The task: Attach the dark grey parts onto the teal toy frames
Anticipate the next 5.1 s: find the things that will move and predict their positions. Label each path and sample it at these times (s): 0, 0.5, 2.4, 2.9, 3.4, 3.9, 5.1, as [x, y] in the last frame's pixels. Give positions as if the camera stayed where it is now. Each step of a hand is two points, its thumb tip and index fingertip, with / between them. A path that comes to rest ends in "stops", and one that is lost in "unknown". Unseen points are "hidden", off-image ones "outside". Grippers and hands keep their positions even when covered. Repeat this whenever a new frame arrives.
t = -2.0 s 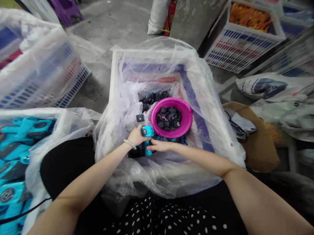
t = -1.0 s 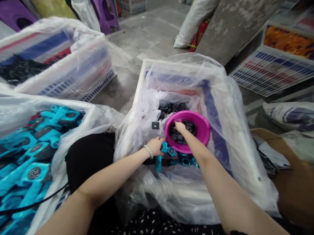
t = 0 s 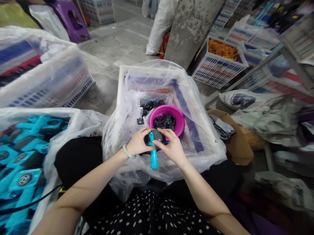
teal toy hammer frame: [153, 146] [152, 147] [135, 140] [136, 144] [138, 148] [136, 150] hidden
dark grey plastic cap: [158, 136] [169, 132] hidden hidden hidden hidden hidden
dark grey plastic cap: [140, 121] [140, 121] [149, 121] [143, 141] [146, 138] [142, 142] hidden
left hand: [155, 147]/[156, 131] [154, 149]/[155, 131] [123, 130]/[133, 131] unknown
right hand: [155, 142]/[157, 130] [165, 144]/[168, 124] [142, 116]/[139, 118] [137, 152]/[138, 132] [140, 150]/[142, 131] [136, 152]/[137, 134] [152, 142]/[151, 140]

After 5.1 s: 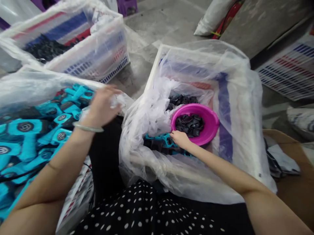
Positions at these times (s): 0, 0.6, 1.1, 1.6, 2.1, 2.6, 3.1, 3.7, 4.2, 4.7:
teal toy hammer frame: [164, 139] [177, 135] [168, 140] [161, 136] [167, 141] [173, 146] [170, 145] [170, 146] [162, 128] [158, 121]
dark grey plastic cap: hidden hidden hidden hidden hidden [182, 134] [181, 140] [177, 139] [161, 120] [150, 115]
left hand: [123, 104]/[121, 94] [180, 139]/[176, 120] [175, 140]/[175, 123] [170, 131]/[171, 128] unknown
right hand: [170, 140]/[169, 138] [180, 142]/[184, 124] [181, 132]/[178, 127] [171, 127]/[169, 122] [186, 111]/[185, 110] [180, 143]/[180, 128] [178, 153]/[182, 133] [181, 142]/[171, 131] [167, 116]/[166, 114] [167, 102]/[166, 100]

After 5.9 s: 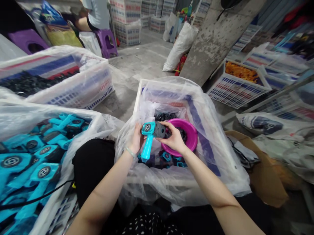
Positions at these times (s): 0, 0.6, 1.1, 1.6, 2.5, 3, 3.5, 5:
teal toy hammer frame: hidden [143, 137] [148, 141] [153, 144] [153, 145] [105, 141] [52, 136] hidden
teal toy hammer frame: hidden hidden hidden hidden hidden hidden [158, 150] [161, 157]
dark grey plastic cap: [159, 130] [148, 126] [154, 132] [159, 137] [153, 136] hidden hidden hidden
right hand: [155, 138]/[157, 124] [157, 124]/[158, 115] [152, 141]/[151, 126] [156, 147]/[155, 128] [155, 143]/[150, 128] unknown

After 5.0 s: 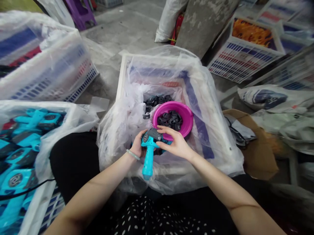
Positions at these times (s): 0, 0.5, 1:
dark grey plastic cap: [155, 134] [155, 141] [154, 141]
left hand: [148, 131]/[152, 135] [144, 128]/[146, 133] [145, 128]/[150, 128]
right hand: [157, 142]/[157, 134] [153, 153]/[156, 133] [150, 151]/[147, 130]

